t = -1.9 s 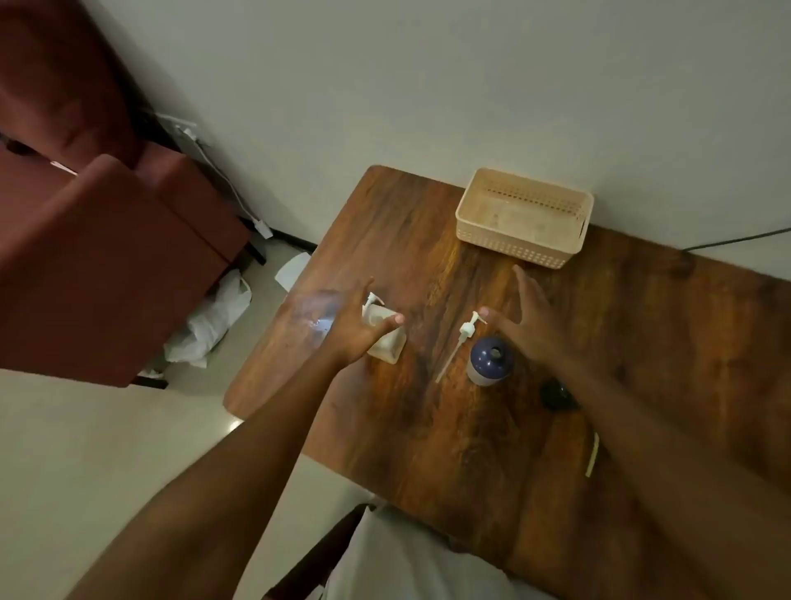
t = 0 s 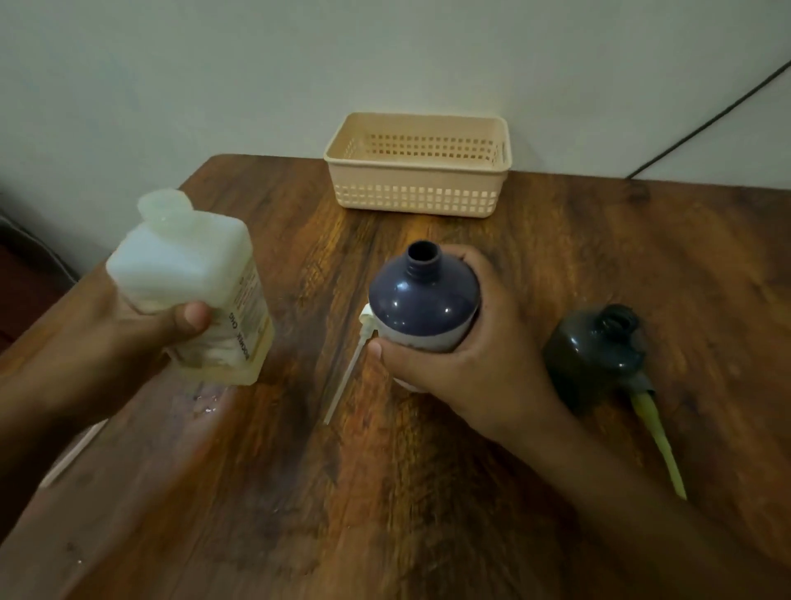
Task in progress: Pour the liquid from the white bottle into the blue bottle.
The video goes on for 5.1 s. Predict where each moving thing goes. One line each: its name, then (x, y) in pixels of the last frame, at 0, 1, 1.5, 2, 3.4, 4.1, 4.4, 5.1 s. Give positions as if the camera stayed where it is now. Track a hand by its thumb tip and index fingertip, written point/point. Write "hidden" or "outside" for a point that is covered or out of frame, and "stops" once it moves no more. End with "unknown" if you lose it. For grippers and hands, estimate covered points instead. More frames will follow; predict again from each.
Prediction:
white translucent bottle: (198, 294) (237, 487) (293, 440) (296, 405) (277, 369) (263, 371) (250, 380) (263, 346)
blue bottle with flower label: (423, 315) (504, 477) (528, 473) (510, 451) (525, 459) (537, 482) (537, 485) (539, 463)
left hand: (211, 307)/(206, 249) (342, 435)/(359, 258) (373, 412)/(401, 236) (362, 398)/(397, 238) (358, 387)/(438, 216) (359, 395)/(444, 211) (362, 411)/(448, 207) (360, 379)/(445, 198)
right hand: (373, 348)/(415, 254) (412, 493)/(477, 304) (439, 494)/(491, 308) (431, 443)/(486, 323) (436, 444)/(502, 318) (433, 461)/(509, 337) (434, 471)/(509, 324) (441, 444)/(514, 319)

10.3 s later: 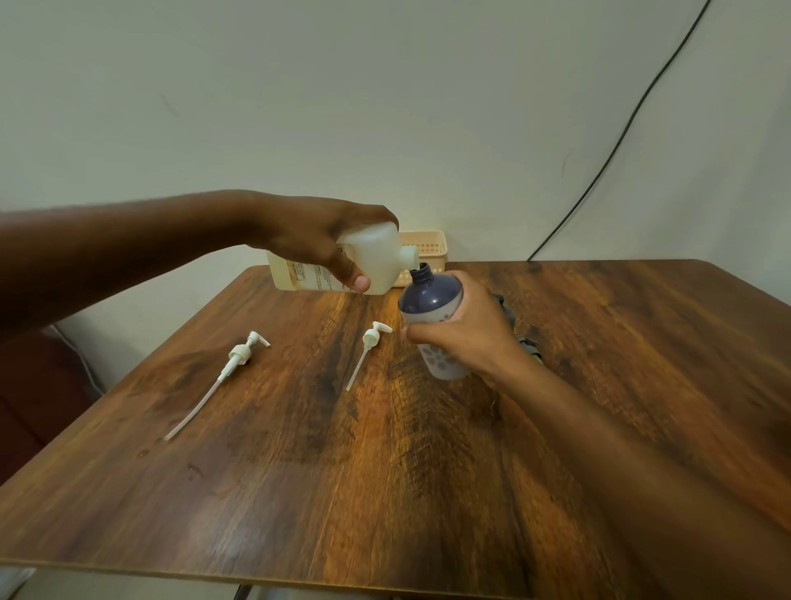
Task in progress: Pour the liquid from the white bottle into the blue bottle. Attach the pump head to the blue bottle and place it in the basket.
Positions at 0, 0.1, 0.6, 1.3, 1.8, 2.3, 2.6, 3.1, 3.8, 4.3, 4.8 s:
white translucent bottle: (342, 261) (343, 261) (343, 256) (332, 263) (310, 293) (275, 319) (272, 327) (284, 332) stops
blue bottle with flower label: (436, 322) (436, 322) (437, 320) (423, 306) (405, 291) (382, 304) (375, 307) (389, 310) (452, 321) (470, 340) (465, 345)
left hand: (372, 282)/(399, 235) (372, 282)/(399, 235) (372, 276)/(400, 232) (364, 274)/(381, 229) (328, 286)/(325, 249) (296, 315)/(293, 289) (285, 331)/(286, 293) (287, 304)/(265, 257) (385, 306)/(370, 225) (402, 343)/(394, 293) (383, 339)/(386, 330)
right hand: (401, 333)/(427, 282) (401, 333)/(427, 281) (399, 330)/(427, 279) (389, 314)/(411, 269) (371, 297)/(398, 256) (349, 312)/(376, 271) (343, 315)/(370, 273) (356, 316)/(384, 276) (414, 326)/(445, 281) (437, 346)/(463, 301) (433, 351)/(456, 309)

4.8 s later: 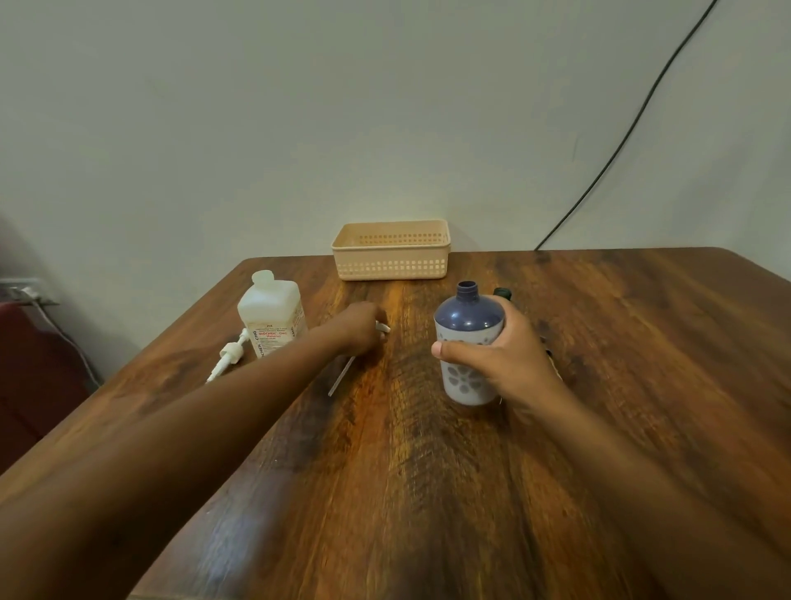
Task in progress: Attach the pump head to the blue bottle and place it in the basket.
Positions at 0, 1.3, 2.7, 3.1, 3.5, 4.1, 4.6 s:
blue bottle with flower label: (470, 345) (410, 343) (425, 276) (427, 272) (431, 268) stops
short white pump head: (352, 358) (378, 121) (418, 157) (420, 156) (424, 165) (430, 163) (431, 166)
left hand: (382, 336)/(385, 326) (402, 94)/(395, 46) (443, 163)/(432, 115) (445, 174)/(434, 124) (447, 193)/(440, 143) (445, 188)/(419, 183) (438, 184)/(428, 177)
right hand: (434, 352)/(459, 305) (371, 347)/(405, 297) (385, 270)/(425, 228) (386, 265)/(427, 222) (390, 258)/(430, 216) stops

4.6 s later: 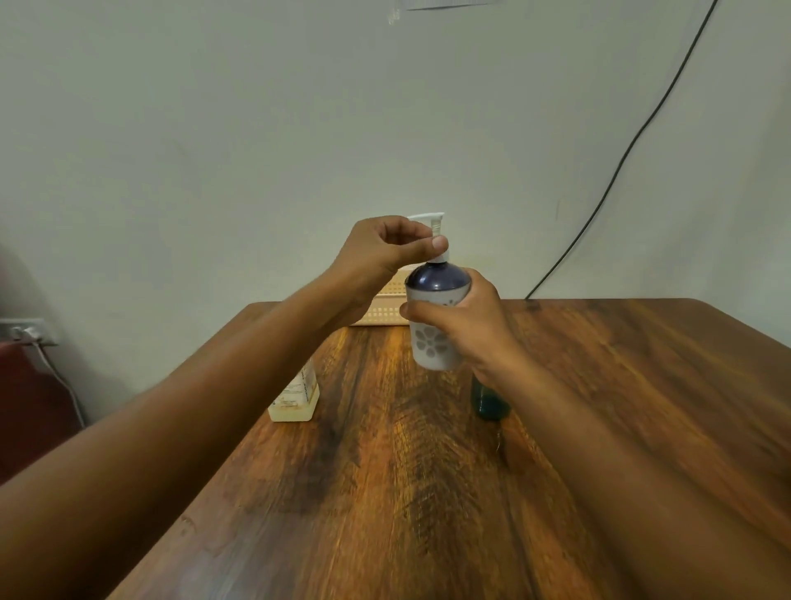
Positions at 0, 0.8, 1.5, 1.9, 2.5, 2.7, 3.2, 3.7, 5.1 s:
blue bottle with flower label: (436, 314) (436, 319) (431, 324) (434, 321) (428, 327) (415, 316) (398, 312) (384, 278) (356, 280)
short white pump head: (436, 235) (436, 234) (428, 241) (433, 240) (425, 239) (411, 233) (398, 235) (382, 219) (355, 252)
left hand: (441, 248)/(432, 241) (450, 253)/(428, 251) (443, 262)/(425, 255) (436, 255)/(440, 251) (440, 254)/(436, 267) (429, 245)/(415, 260) (419, 249)/(389, 253) (326, 243)/(310, 208) (314, 295)/(309, 269)
right hand: (401, 306)/(434, 270) (399, 309)/(430, 272) (396, 317)/(423, 283) (399, 309)/(427, 274) (408, 327)/(404, 292) (404, 315)/(424, 274) (370, 290)/(397, 262) (361, 266)/(382, 243) (348, 282)/(358, 261)

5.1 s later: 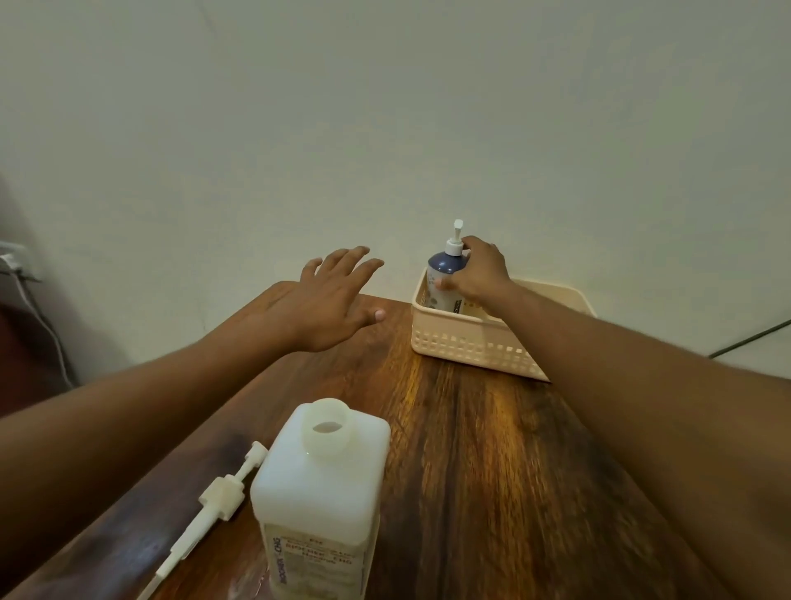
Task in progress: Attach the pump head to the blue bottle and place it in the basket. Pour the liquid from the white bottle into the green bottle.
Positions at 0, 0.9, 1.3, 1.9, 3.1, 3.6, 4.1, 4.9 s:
white translucent bottle: (321, 507) (321, 507) (338, 465) (343, 459) (548, 463) (584, 449) (590, 451) (593, 435)
blue bottle with flower label: (446, 283) (468, 289) stops
left hand: (385, 305)/(381, 256) (271, 367)/(264, 298) outside/(331, 424) outside/(383, 452) outside/(649, 493) outside/(785, 419) outside outside
right hand: (434, 284)/(454, 253) (432, 372)/(465, 290) (491, 450)/(527, 313) outside outside outside outside outside

